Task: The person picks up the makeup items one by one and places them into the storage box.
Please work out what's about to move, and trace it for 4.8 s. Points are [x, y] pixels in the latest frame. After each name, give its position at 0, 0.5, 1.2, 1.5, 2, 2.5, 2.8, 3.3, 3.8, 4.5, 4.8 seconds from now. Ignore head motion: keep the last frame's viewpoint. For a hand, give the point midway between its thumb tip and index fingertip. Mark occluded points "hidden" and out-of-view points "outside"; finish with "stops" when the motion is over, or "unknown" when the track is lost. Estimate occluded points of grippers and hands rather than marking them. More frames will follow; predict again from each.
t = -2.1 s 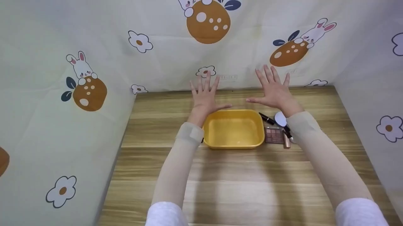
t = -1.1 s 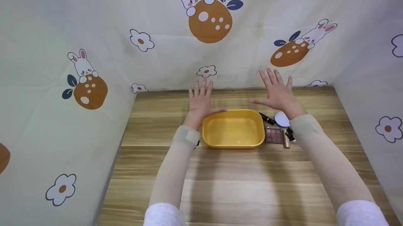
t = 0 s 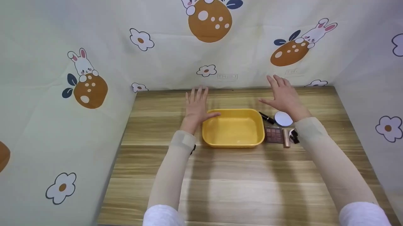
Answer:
left hand: [211, 103] [209, 107] [210, 115] [211, 117] unknown
right hand: [260, 90] [263, 93] [266, 97] [266, 97] [273, 103] [282, 112] [286, 118] [289, 125] [290, 131] [288, 136] [289, 137]

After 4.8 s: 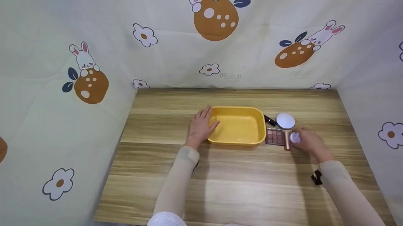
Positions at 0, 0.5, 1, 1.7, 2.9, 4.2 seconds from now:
small jar with patterned white lid: [296, 137] [298, 134] [294, 126] [276, 114] [245, 115] [228, 121]
right hand: [290, 139] [292, 136] [289, 128] [271, 116] [241, 117] [225, 122]

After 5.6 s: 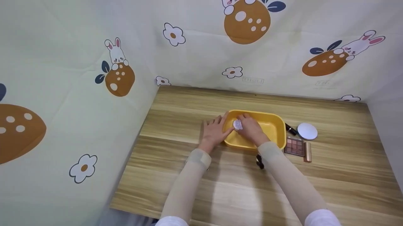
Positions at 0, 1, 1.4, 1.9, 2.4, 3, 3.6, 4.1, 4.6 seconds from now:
right hand: [235, 125] [232, 127] [232, 128] [237, 128] [242, 125] [252, 121] [270, 121] [280, 124] [289, 126]

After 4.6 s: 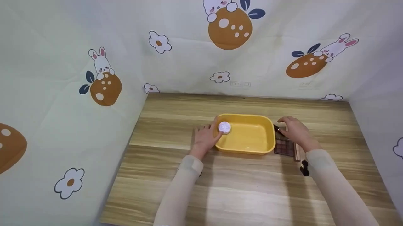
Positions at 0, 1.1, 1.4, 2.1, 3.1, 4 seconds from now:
right hand: [277, 127] [287, 129] [289, 129] [291, 131] stops

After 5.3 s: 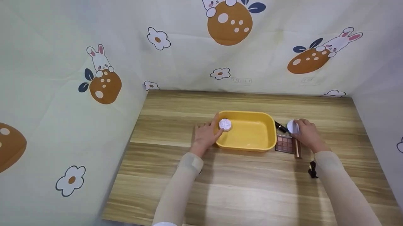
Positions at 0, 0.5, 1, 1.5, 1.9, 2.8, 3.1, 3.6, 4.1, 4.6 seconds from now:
round white compact: [295, 127] [295, 127] [295, 126] [294, 126] [295, 124] [278, 116] [268, 116] [253, 118] [243, 121] [240, 124]
right hand: [291, 129] [290, 129] [290, 128] [291, 128] [291, 126] [274, 118] [264, 118] [249, 120] [240, 123] [237, 128]

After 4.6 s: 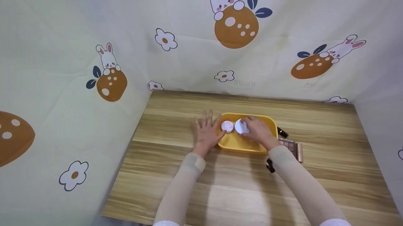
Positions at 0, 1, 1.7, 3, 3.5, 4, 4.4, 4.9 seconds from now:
right hand: [239, 130] [238, 134] [238, 134] [250, 130] [254, 130] [260, 129] [263, 129] [272, 129]

